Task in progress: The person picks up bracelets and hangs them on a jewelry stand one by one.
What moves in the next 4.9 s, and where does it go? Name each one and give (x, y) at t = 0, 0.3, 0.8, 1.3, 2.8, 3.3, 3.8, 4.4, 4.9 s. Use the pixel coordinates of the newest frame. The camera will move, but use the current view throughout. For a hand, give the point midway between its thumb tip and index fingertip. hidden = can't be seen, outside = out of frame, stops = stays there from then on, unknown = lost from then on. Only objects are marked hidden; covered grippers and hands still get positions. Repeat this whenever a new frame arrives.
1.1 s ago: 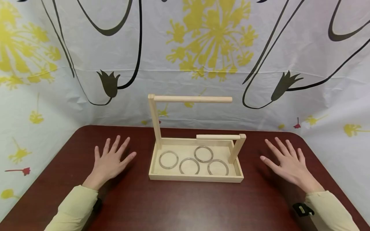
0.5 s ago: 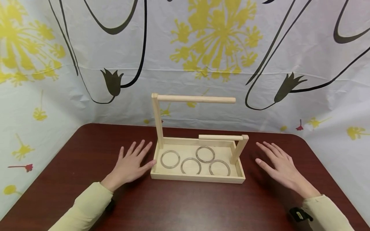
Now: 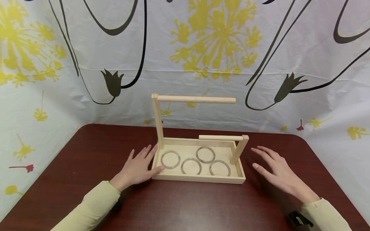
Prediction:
right hand: (256, 157) (254, 161) (246, 165) (232, 166) (189, 163) (178, 160) (172, 160) (170, 161) (168, 159)

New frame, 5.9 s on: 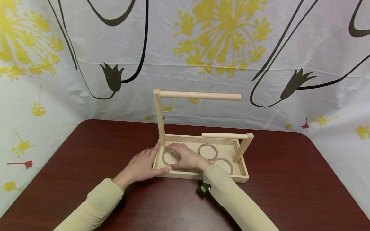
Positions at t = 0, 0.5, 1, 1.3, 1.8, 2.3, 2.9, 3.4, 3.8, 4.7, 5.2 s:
translucent pinkish bangle bracelet: (171, 157) (172, 157) (172, 155) (172, 153) (171, 152) (169, 151) (171, 153) (177, 152) (185, 149) (212, 134) (225, 125)
right hand: (171, 158) (172, 156) (171, 153) (171, 152) (170, 151) (168, 150) (170, 151) (176, 151) (184, 148) (213, 134) (225, 124)

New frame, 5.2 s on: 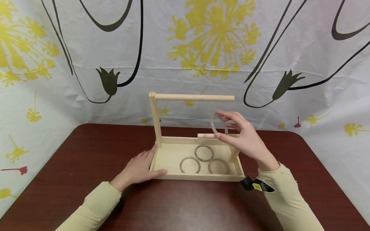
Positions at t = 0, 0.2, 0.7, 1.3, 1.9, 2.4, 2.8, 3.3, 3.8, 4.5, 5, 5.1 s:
translucent pinkish bangle bracelet: (219, 125) (224, 121) (235, 112) (236, 105) (228, 102) (220, 103) (216, 104) (212, 103) (208, 103) (201, 103) (193, 102) (191, 103)
right hand: (219, 124) (225, 120) (237, 111) (237, 102) (228, 99) (223, 99) (220, 100) (215, 100) (211, 100) (203, 101) (194, 100) (192, 101)

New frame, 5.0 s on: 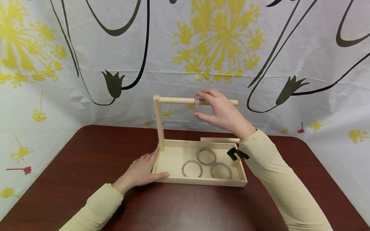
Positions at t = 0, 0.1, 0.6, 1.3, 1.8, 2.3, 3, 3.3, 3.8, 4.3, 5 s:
translucent pinkish bangle bracelet: (197, 106) (194, 106) (184, 106) (171, 106) stops
right hand: (198, 104) (196, 104) (185, 104) (172, 103) (175, 103) (183, 119) (198, 150) (202, 156) (207, 164) (202, 169) (196, 170)

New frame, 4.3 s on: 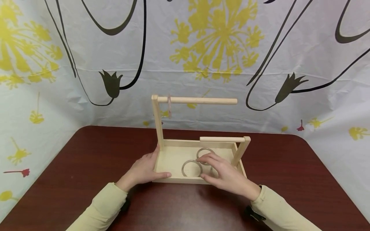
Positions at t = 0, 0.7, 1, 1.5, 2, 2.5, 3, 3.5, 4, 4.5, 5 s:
translucent pinkish bangle bracelet: (192, 169) (192, 169) (192, 169) (192, 169) (185, 166) (181, 166) (181, 166) (180, 166) (180, 163) (181, 160) (181, 160)
right hand: (201, 169) (196, 169) (195, 168) (194, 167) (188, 165) (183, 163) (182, 164) (181, 165) (180, 161) stops

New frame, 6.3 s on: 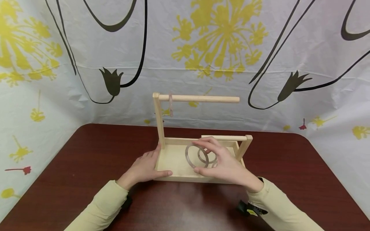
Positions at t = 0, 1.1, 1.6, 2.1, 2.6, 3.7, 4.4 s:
translucent pinkish bangle bracelet: (197, 157) (237, 142) (241, 132) (243, 116) (244, 108) (226, 106) (218, 106)
right hand: (197, 156) (237, 142) (241, 130) (244, 114) (246, 106) (228, 103) (222, 102)

